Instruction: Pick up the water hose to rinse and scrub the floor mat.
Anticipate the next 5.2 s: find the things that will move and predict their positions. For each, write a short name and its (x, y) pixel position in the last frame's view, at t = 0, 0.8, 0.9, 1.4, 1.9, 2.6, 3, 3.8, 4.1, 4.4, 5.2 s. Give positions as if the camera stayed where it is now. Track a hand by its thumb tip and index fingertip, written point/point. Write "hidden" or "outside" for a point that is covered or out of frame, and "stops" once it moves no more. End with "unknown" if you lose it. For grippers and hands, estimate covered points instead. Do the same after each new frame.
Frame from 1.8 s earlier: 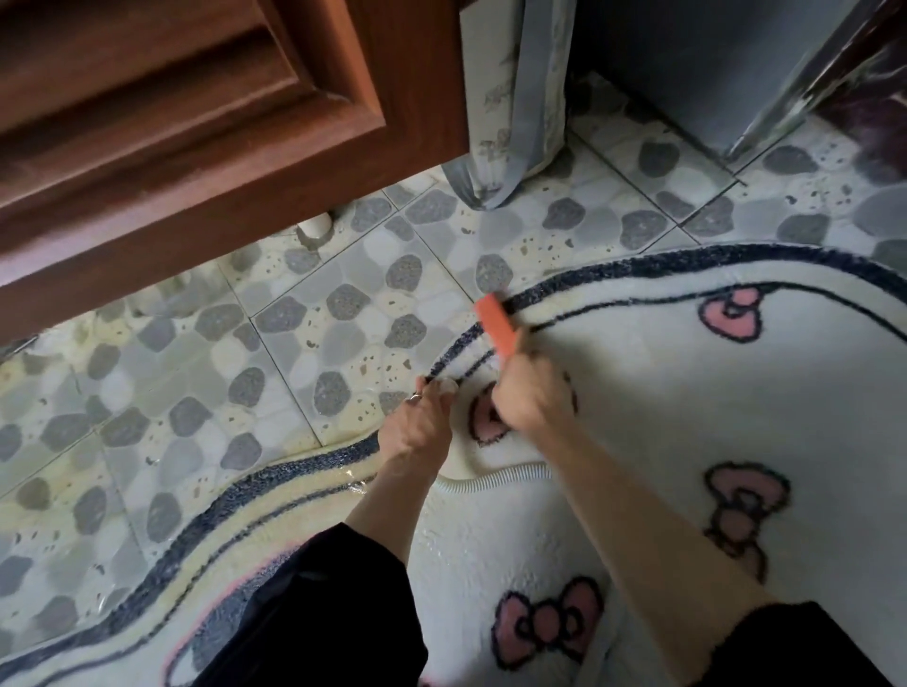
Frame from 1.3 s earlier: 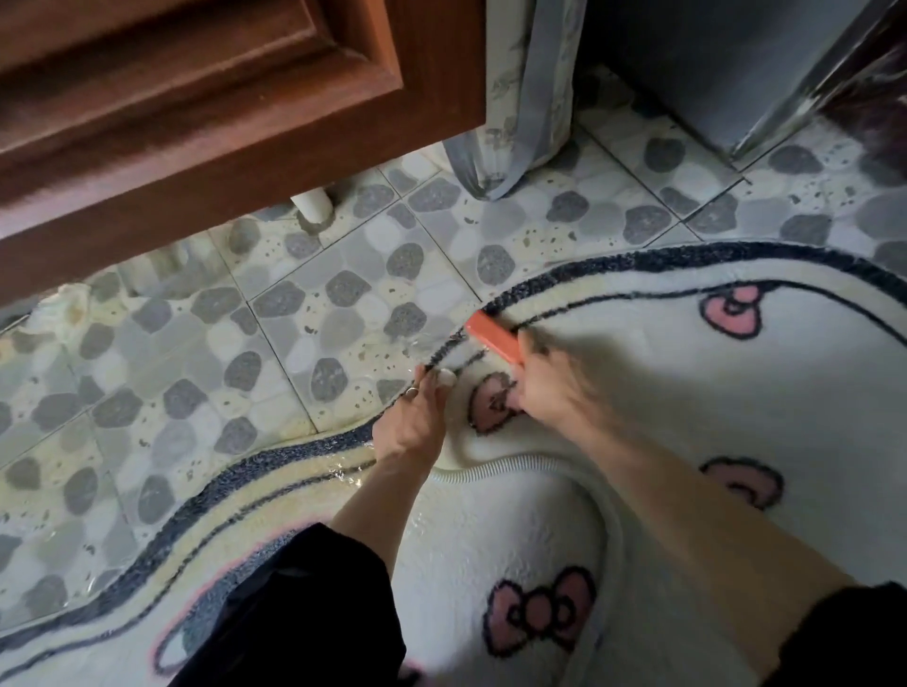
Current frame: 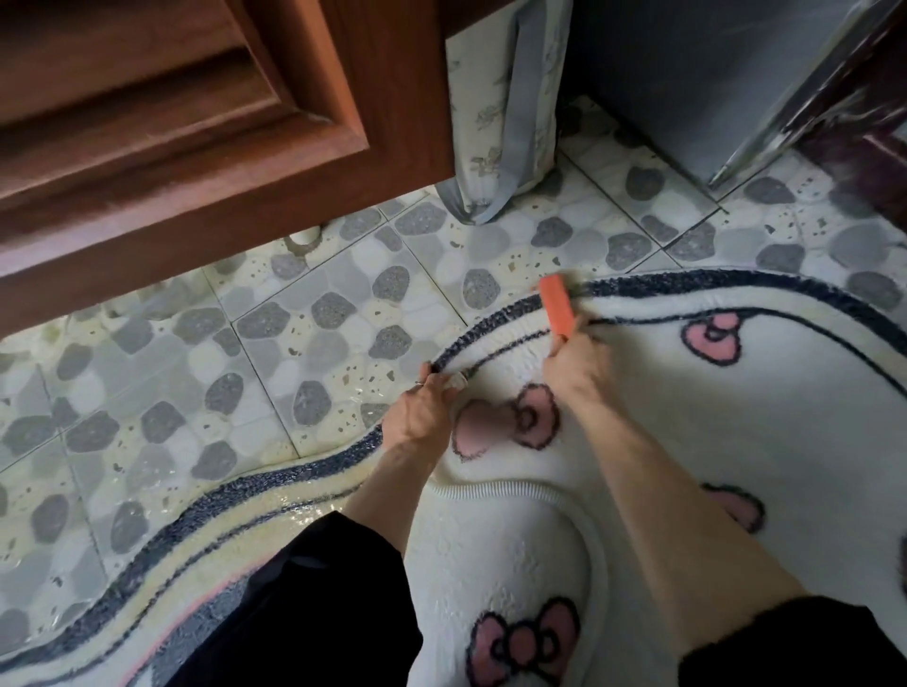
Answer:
orange scrub brush: (561, 319) (623, 338) (598, 340) (645, 413) (572, 395) (467, 372) (438, 373) (620, 330) (493, 341) (501, 375) (673, 407)
white corrugated water hose: (531, 489) (536, 491) (526, 491) (541, 494) (484, 490) (496, 491) (483, 490) (527, 492) (520, 490) (507, 489) (584, 531)
left hand: (451, 379)/(437, 366) (445, 382)/(434, 362) (446, 385)/(437, 362) (449, 404)/(449, 388) (396, 414)/(392, 402) (393, 409)/(392, 397) (423, 405)/(421, 396) (418, 401)/(417, 396) (427, 389)/(423, 395) (431, 390)/(425, 390) (575, 378)/(570, 367)
right hand: (563, 340)/(580, 322) (606, 373)/(622, 366) (572, 374)/(582, 369) (619, 434)/(656, 430) (536, 413)/(592, 409) (473, 387)/(479, 377) (454, 406)/(462, 359) (585, 366)/(646, 339) (499, 371)/(519, 322) (499, 415)/(516, 377) (677, 441)/(707, 402)

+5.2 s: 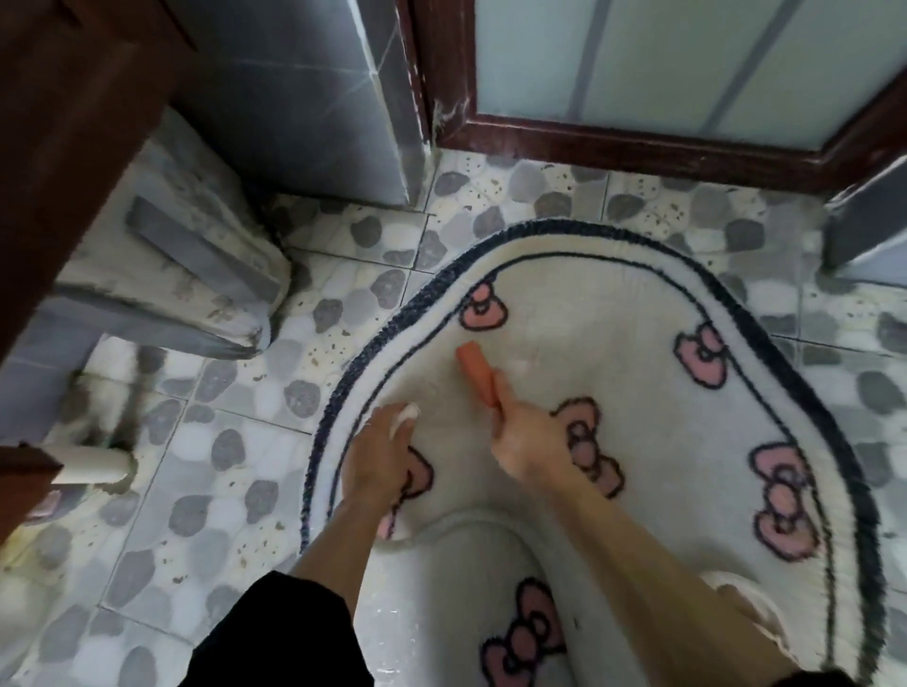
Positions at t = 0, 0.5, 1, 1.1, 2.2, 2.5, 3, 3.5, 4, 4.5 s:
orange scrub brush: (483, 384) (721, 424) (883, 531) outside outside (893, 658) (849, 624) (864, 623) (812, 596) (881, 660)
white corrugated water hose: (496, 518) (524, 532) (539, 543) (544, 553) outside outside (591, 680) (571, 465) (566, 625) (581, 669)
left hand: (408, 415)/(405, 406) (492, 402)/(491, 396) (622, 400)/(620, 389) (660, 411)/(655, 396) (677, 517)/(703, 474) (669, 511)/(703, 475) (698, 519)/(694, 486) (778, 528)/(735, 491) (750, 520)/(731, 497) (726, 508)/(720, 483)
right hand: (501, 406)/(502, 362) (701, 455)/(743, 417) (858, 564)/outside (872, 576)/outside outside outside/(890, 640) (853, 678)/(873, 633) (859, 643)/(847, 598) (796, 623)/(852, 599) outside

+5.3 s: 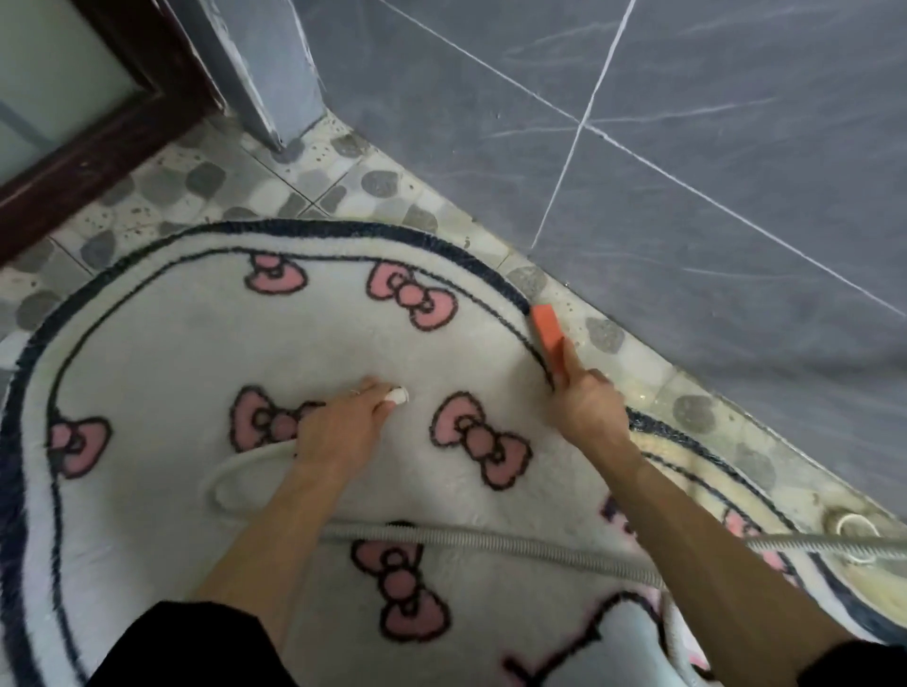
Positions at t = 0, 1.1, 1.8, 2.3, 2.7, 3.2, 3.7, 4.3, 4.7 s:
orange scrub brush: (554, 350) (579, 428) (674, 431) (678, 423) (565, 385) (583, 381) (533, 359) (461, 314) (601, 341)
white corrugated water hose: (468, 540) (505, 544) (533, 547) (525, 549) (492, 545) (484, 542) (491, 543) (466, 539) (488, 540)
left hand: (390, 394)/(389, 382) (517, 429)/(501, 400) (479, 421)/(484, 381) (457, 397)/(444, 390) (386, 436)/(384, 395) (417, 423)/(410, 413) (409, 408)/(398, 392) (405, 401)/(392, 364) (402, 401)/(391, 362)
right hand: (562, 375)/(569, 332) (593, 466)/(602, 416) (688, 467)/(702, 417) (678, 468)/(697, 414) (588, 428)/(588, 375) (590, 417)/(600, 374) (549, 396)/(549, 347) (475, 350)/(474, 305) (604, 370)/(621, 333)

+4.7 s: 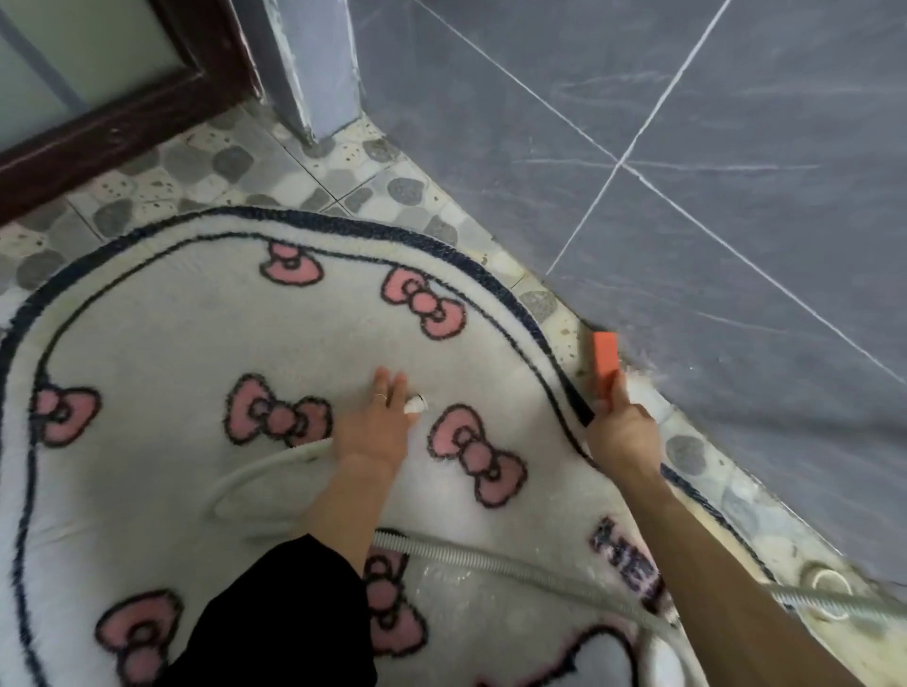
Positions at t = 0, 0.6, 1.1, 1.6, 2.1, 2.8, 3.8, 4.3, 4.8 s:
orange scrub brush: (607, 373) (521, 415) (663, 485) (588, 546) (685, 511) (637, 472) (680, 579) (638, 572) (616, 485)
white corrugated water hose: (475, 559) (481, 562) (587, 601) (523, 609) (559, 617) (561, 614) (580, 634) (561, 643) (542, 608)
left hand: (403, 409)/(397, 368) (407, 407)/(398, 375) (556, 536)/(536, 518) (534, 511)/(512, 474) (529, 502)/(514, 478) (476, 485)/(489, 443) (537, 479)/(539, 461) (567, 493)/(556, 466) (570, 495)/(554, 468)
right hand: (606, 402)/(626, 368) (539, 455)/(537, 403) (666, 518)/(680, 483) (600, 594)/(611, 547) (681, 547)/(686, 524) (642, 516)/(658, 472) (681, 620)/(697, 578) (646, 616)/(666, 570) (618, 529)/(639, 495)

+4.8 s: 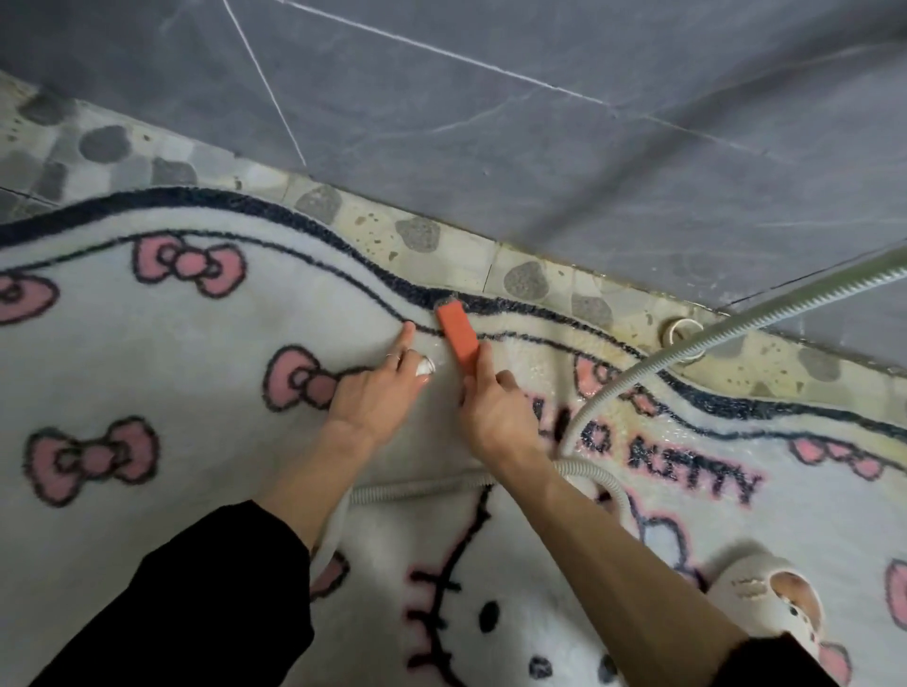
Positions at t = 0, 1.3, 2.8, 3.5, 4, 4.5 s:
orange scrub brush: (465, 344) (446, 353) (527, 378) (559, 464) (547, 462) (572, 474)
white corrugated water hose: (439, 484) (414, 485) (588, 410) (590, 462) (588, 453) (604, 457)
left hand: (424, 376)/(407, 359) (395, 383)/(386, 371) (485, 392)/(491, 364) (483, 386)/(485, 367) (470, 384)/(486, 358) (511, 374)/(513, 364)
right hand: (479, 383)/(491, 342) (466, 402)/(476, 354) (527, 410)/(543, 385) (550, 502)/(574, 469) (543, 513)/(569, 467) (563, 507)/(600, 478)

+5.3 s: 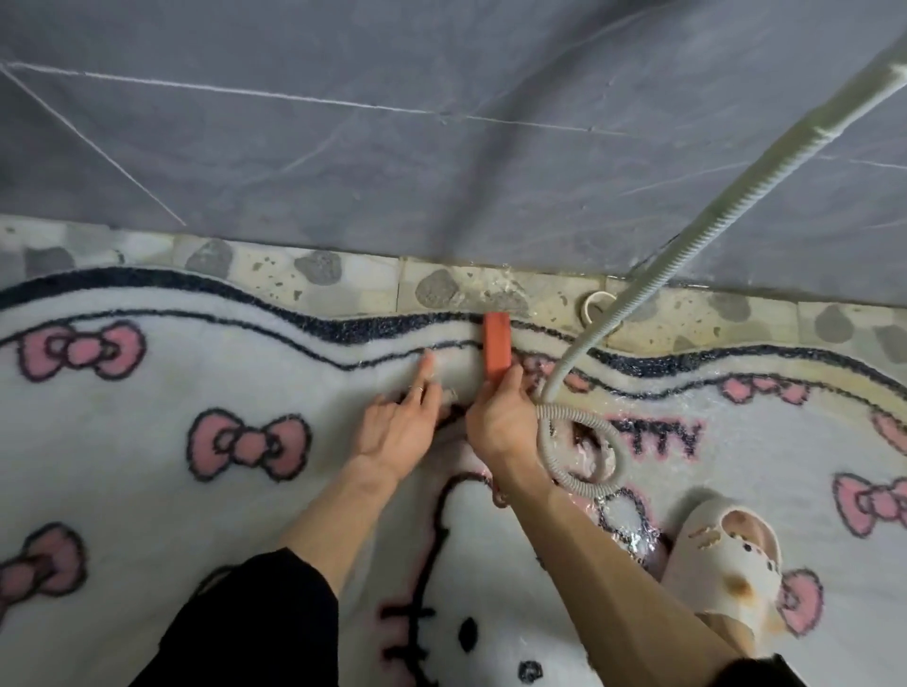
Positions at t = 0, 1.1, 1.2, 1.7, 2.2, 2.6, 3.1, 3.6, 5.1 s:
orange scrub brush: (497, 358) (281, 454) (335, 422) (280, 395) (247, 379) (225, 443) (282, 434) (157, 437) (382, 382)
white corrugated water hose: (557, 412) (458, 461) (481, 455) (478, 458) (494, 453) (457, 460) (469, 458) (470, 459) (395, 502)
left hand: (425, 404)/(434, 376) (222, 457)/(203, 430) (206, 471)/(186, 451) (188, 470)/(166, 453) (176, 481)/(155, 453) (186, 476)/(168, 462) (245, 447)/(232, 432) (151, 489)/(124, 467) (239, 506)/(272, 546)
right hand: (495, 385)/(511, 371) (312, 482)/(311, 430) (369, 446)/(359, 401) (313, 414)/(313, 375) (285, 400)/(281, 366) (253, 459)/(251, 418) (304, 459)/(308, 416) (188, 448)/(185, 409) (379, 400)/(404, 389)

